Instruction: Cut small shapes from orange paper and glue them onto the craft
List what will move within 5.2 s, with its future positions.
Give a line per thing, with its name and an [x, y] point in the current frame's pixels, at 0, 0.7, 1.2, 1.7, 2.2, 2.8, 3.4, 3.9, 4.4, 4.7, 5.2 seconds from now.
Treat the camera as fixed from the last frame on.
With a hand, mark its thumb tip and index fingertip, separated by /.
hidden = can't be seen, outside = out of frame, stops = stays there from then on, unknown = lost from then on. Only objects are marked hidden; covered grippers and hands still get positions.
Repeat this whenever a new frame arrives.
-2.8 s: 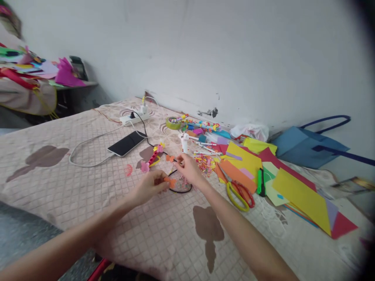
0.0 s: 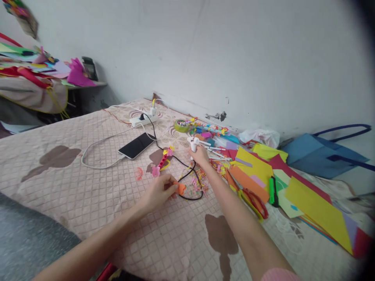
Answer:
white hot glue gun: [194, 144] [216, 145] [214, 167] [213, 168] [217, 167] stops
small orange paper cutout: [181, 189] [184, 196] stops
small orange paper cutout: [182, 188] [184, 195] [182, 197] stops
red and yellow paper craft with pink decorations: [163, 162] [163, 162] [163, 162] [165, 157] [169, 153] [172, 161] [181, 165] [179, 160] [172, 169] [171, 176] [180, 174]
left hand: [180, 185]/[178, 189] [180, 192]/[181, 196] [178, 192]/[179, 196] [166, 169]/[167, 163] [169, 155]/[165, 150] [172, 161]/[167, 156] [180, 169]/[177, 163] [176, 164]/[174, 162] [174, 168]/[171, 167] [170, 175]/[166, 173] [173, 174]/[175, 170]
right hand: [190, 150]/[192, 151] [210, 151]/[211, 156] [209, 175]/[213, 182] [209, 176]/[212, 182] [212, 175]/[214, 181] stops

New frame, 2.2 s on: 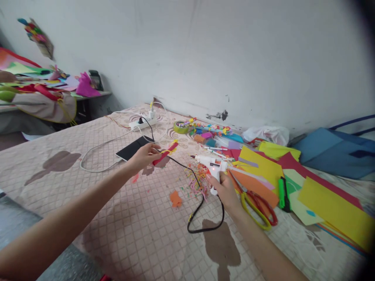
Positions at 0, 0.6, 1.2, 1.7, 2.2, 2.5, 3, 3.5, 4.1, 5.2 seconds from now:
white hot glue gun: [213, 167] [212, 167] [213, 168] [215, 165] [216, 166] [214, 167] [214, 167] [214, 167] [213, 168] [208, 176]
small orange paper cutout: [175, 197] [175, 197] [175, 197] [175, 197] [175, 197] [175, 197] [175, 197] [176, 198] [176, 178] [173, 176]
red and yellow paper craft with pink decorations: [164, 155] [167, 163] [176, 166] [174, 161] [164, 171] [162, 177] [168, 175] [173, 168] stops
left hand: [163, 157]/[161, 152] [166, 163]/[162, 158] [175, 171]/[172, 165] [171, 166]/[170, 163] [169, 170]/[167, 169] [164, 177]/[161, 175] [166, 176]/[169, 172] [177, 198]/[174, 195] [176, 179]/[173, 179] [168, 174]/[170, 176]
right hand: [208, 176]/[212, 182] [208, 176]/[211, 183] [208, 176]/[211, 183] [210, 175]/[212, 181] [210, 175]/[213, 181] [210, 176]/[212, 182] [209, 176]/[213, 182] [209, 177]/[212, 184] [209, 177]/[210, 186] [207, 186]/[210, 202]

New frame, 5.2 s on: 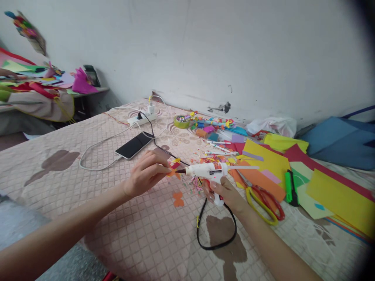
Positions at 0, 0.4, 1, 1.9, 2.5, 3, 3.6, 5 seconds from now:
white hot glue gun: [212, 173] [212, 173] [215, 167] [217, 166] [219, 166] [219, 166] [221, 164] [215, 170]
small orange paper cutout: [178, 199] [178, 199] [178, 199] [178, 199] [178, 199] [178, 199] [178, 199] [177, 167]
small orange paper cutout: [174, 173] [172, 172] [170, 162] [175, 164] hidden hidden hidden hidden
red and yellow paper craft with pink decorations: [174, 164] [174, 164] [174, 164] [174, 164] [164, 176] [162, 175] stops
left hand: [169, 172]/[171, 173] [170, 171]/[171, 172] [169, 162]/[166, 162] [173, 165]/[169, 163] [174, 163]/[175, 158] [175, 164]/[175, 163] [180, 183]/[179, 183] [172, 169]/[172, 169]
right hand: [210, 183]/[213, 199] [209, 183]/[213, 199] [211, 175]/[208, 184] [213, 173]/[213, 184] [213, 173]/[209, 181] [213, 173]/[208, 179] [216, 172]/[216, 182] [210, 177]/[211, 186]

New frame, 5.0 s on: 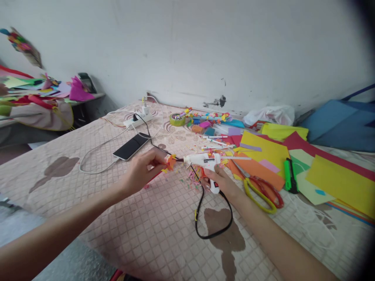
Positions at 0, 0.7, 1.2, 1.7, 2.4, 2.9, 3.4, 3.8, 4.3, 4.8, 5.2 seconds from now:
white hot glue gun: [207, 163] [204, 167] [205, 167] [206, 160] [198, 146] stops
small orange paper cutout: [170, 163] [171, 164] [170, 164] [170, 163] [169, 163] [174, 162] [177, 157] [178, 157] [180, 158] [179, 161] [173, 159]
left hand: [165, 166]/[165, 166] [163, 172]/[167, 171] [164, 172]/[168, 171] [165, 169]/[168, 169] [166, 164]/[165, 167] [174, 160]/[172, 160] [177, 154]/[171, 158] [176, 157]/[174, 160] [176, 158]/[174, 162] [174, 159]/[171, 159] [167, 162]/[166, 158]
right hand: [204, 170]/[205, 180] [202, 176]/[208, 189] [202, 176]/[207, 188] [204, 167]/[208, 179] [203, 147]/[202, 149] [180, 164]/[182, 168] [182, 157]/[184, 161] [180, 155]/[185, 161] [181, 156]/[186, 163] [183, 159]/[186, 162] [179, 159]/[179, 162]

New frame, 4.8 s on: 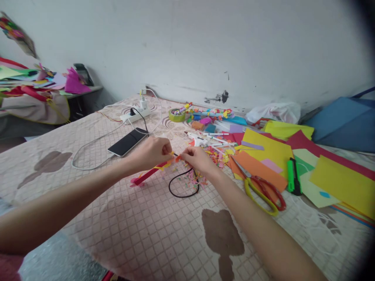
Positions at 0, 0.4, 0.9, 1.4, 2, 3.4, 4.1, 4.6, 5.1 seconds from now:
small orange paper cutout: [177, 158] [171, 157] stops
left hand: [171, 156]/[169, 156] [164, 159]/[163, 155] [164, 158]/[161, 161] [163, 159]/[160, 162] [165, 159]/[163, 159] [165, 156]/[160, 160] stops
right hand: [181, 157]/[184, 160] [177, 156]/[177, 159] [173, 156]/[176, 160] [173, 157]/[176, 161] [172, 155]/[175, 161] [175, 156]/[175, 157] stops

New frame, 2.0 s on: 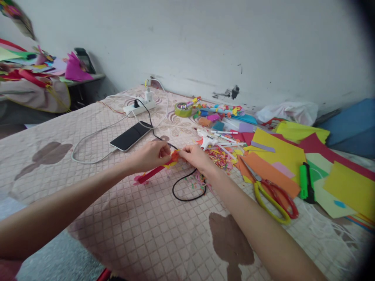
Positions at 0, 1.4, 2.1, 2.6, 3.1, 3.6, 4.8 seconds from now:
right hand: [178, 153]/[182, 159] [182, 154]/[182, 156] [179, 157]/[181, 158] [180, 157]/[182, 159] [181, 156]/[182, 158] [186, 156]/[182, 150] [184, 156]/[175, 153]

